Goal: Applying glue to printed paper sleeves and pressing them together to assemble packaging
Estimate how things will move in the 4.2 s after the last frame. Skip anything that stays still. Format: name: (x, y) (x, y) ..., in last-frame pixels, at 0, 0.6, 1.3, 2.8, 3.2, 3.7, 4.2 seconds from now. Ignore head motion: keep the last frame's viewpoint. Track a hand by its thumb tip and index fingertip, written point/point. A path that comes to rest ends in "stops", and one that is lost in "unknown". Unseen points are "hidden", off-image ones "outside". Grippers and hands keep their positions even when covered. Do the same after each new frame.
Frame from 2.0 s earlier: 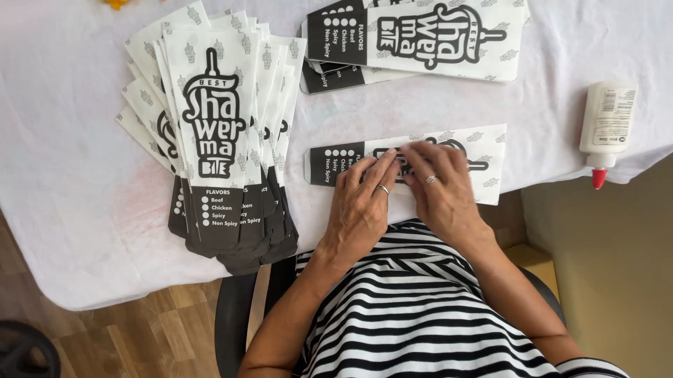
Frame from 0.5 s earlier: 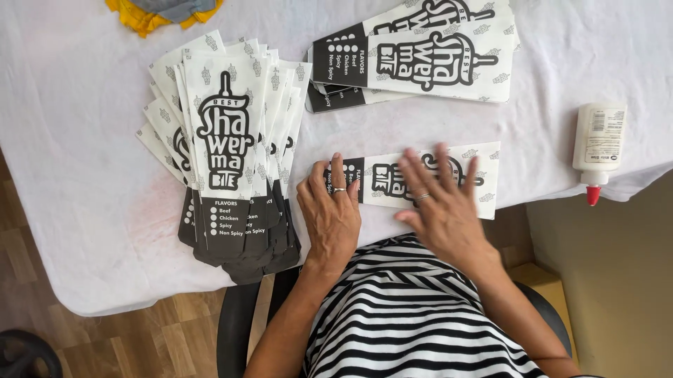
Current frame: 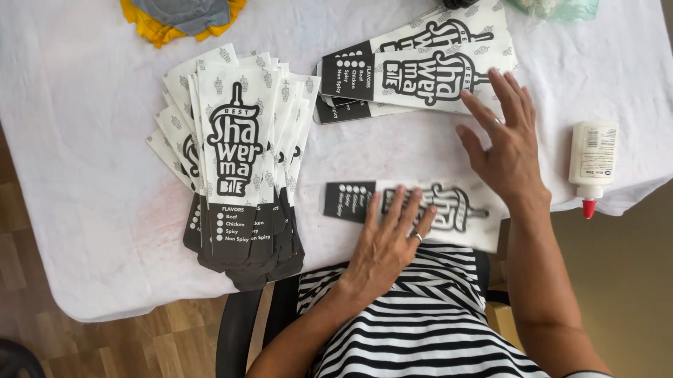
white glue bottle with red tip: (593, 162) (593, 162) (620, 167) (473, 182) (387, 185) (588, 155) (588, 152)
printed shawarma paper sleeve: (415, 210) (234, 158) (236, 164) stops
printed shawarma paper sleeve: (421, 77) (415, 166) (421, 160) (430, 160) (433, 150) (422, 158) (421, 159)
left hand: (394, 229)/(432, 205) (228, 169)/(189, 154) (390, 193)/(388, 176) (374, 153)/(364, 162) (368, 150)/(370, 158) (384, 193)/(382, 191) (387, 191)/(378, 200)
right hand: (462, 125)/(462, 94) (470, 195)/(443, 174) (626, 170)/(651, 144) (468, 193)/(495, 185) (384, 197)/(404, 175) (606, 145)/(642, 126) (482, 178)/(481, 179)

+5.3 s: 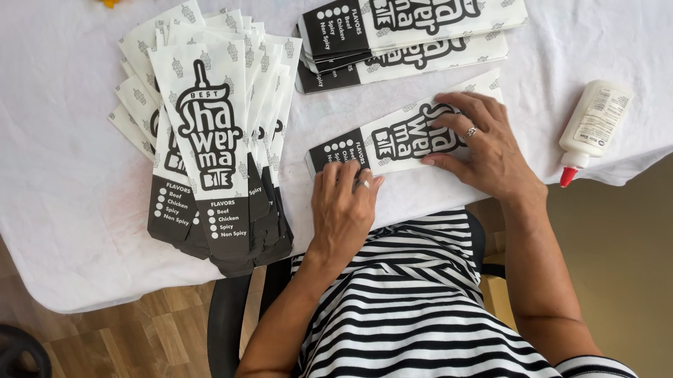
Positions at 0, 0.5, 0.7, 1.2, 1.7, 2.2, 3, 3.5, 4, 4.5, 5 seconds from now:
white glue bottle with red tip: (594, 126) (594, 126) (594, 126) (594, 126) (594, 126) (594, 126) (591, 124) (518, 157) (610, 145) (578, 145) (408, 163)
printed shawarma paper sleeve: (408, 138) (410, 136) (400, 137) (407, 137) (413, 181) (221, 138) stops
printed shawarma paper sleeve: (413, 17) (413, 17) (413, 17) (413, 17) (413, 17) (417, 13) (423, 131) (438, 126) (437, 124) (436, 123) (437, 118)
left hand: (381, 178)/(367, 170) (359, 170)/(325, 142) (341, 179)/(302, 151) (419, 193)/(378, 136) (407, 215)/(402, 191) (208, 161)/(195, 156) (382, 173)/(377, 148) (370, 147)/(367, 135) (369, 145)/(366, 135) (366, 136)/(359, 140) (361, 127)/(361, 135)
right hand: (423, 160)/(431, 124) (428, 164)/(449, 78) (434, 169)/(481, 66) (476, 136)/(529, 62) (505, 130)/(538, 87) (414, 62)/outside (563, 126)/(644, 95) (513, 173)/(553, 149) (601, 141)/(642, 152) (574, 149)/(613, 153) (408, 170)/(436, 149)

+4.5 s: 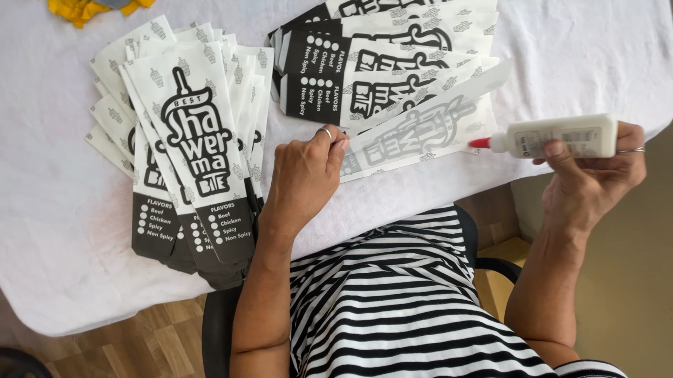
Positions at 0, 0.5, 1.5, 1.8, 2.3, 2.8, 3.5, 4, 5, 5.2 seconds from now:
white glue bottle with red tip: (553, 139) (386, 166) (579, 119) stops
printed shawarma paper sleeve: (412, 124) (413, 120) (401, 133) (402, 133) (400, 133) (402, 133) (399, 128) (397, 129) (397, 133) (400, 134)
left hand: (344, 141)/(338, 145) (338, 132)/(339, 141) (398, 203)/(385, 147) (400, 200)/(373, 141) (394, 200)/(367, 144) (376, 167)/(365, 141) (417, 133)/(404, 103) (316, 162)/(283, 136) (417, 198)/(393, 137) (420, 204)/(391, 136)
right hand: (551, 142)/(589, 144) (389, 172)/(415, 150) (413, 181)/(404, 144) (410, 180)/(403, 142) (411, 178)/(405, 143) (405, 150)/(402, 119) (413, 140)/(421, 77) (410, 145)/(423, 79) (433, 145)/(470, 81) (437, 189)/(464, 127)

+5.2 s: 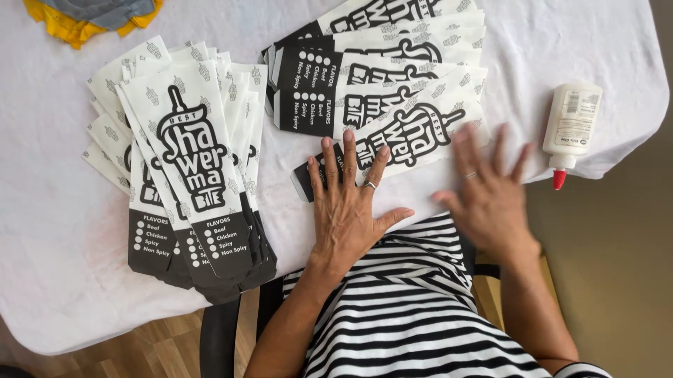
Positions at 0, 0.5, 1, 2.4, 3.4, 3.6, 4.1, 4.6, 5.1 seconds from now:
white glue bottle with red tip: (571, 127) (571, 127) (571, 127) (583, 137) (356, 180) (463, 139) (557, 119) stops
printed shawarma paper sleeve: (393, 143) (402, 205) (183, 185) stops
printed shawarma paper sleeve: (374, 108) (374, 108) (374, 108) (398, 144) (395, 132) (388, 142) (381, 153) stops
left hand: (416, 212)/(385, 145) (363, 233)/(367, 221) (190, 204)/(177, 189) (340, 160)/(336, 169) (330, 148)/(331, 159) (349, 170)/(346, 175) (357, 186)/(356, 187) (357, 184)/(360, 186) (371, 207)/(371, 180)
right hand: (432, 196)/(457, 134) (477, 131)/(478, 99) (516, 126)/(525, 108) (569, 145)/(627, 143) (352, 196)/(365, 173) (468, 141)/(475, 139) (470, 155)/(474, 156) (451, 154)/(452, 156) (391, 178)/(385, 172)

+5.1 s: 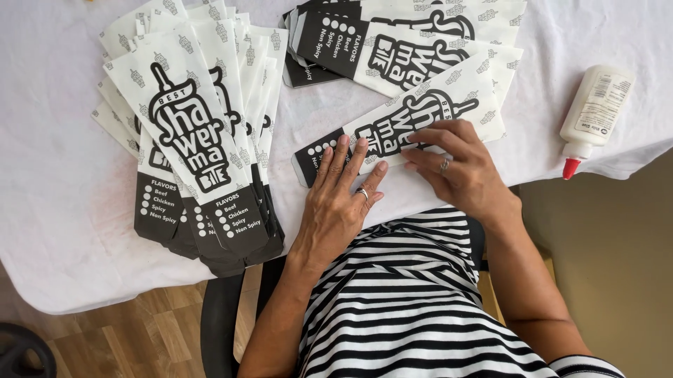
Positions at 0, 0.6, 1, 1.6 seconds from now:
left hand: (385, 190)/(388, 162) (378, 160)/(367, 143) (387, 178)/(303, 132) (414, 227)/(389, 161)
right hand: (408, 162)/(403, 154) (431, 155)/(443, 72) (429, 154)/(445, 69) (493, 150)/(531, 89)

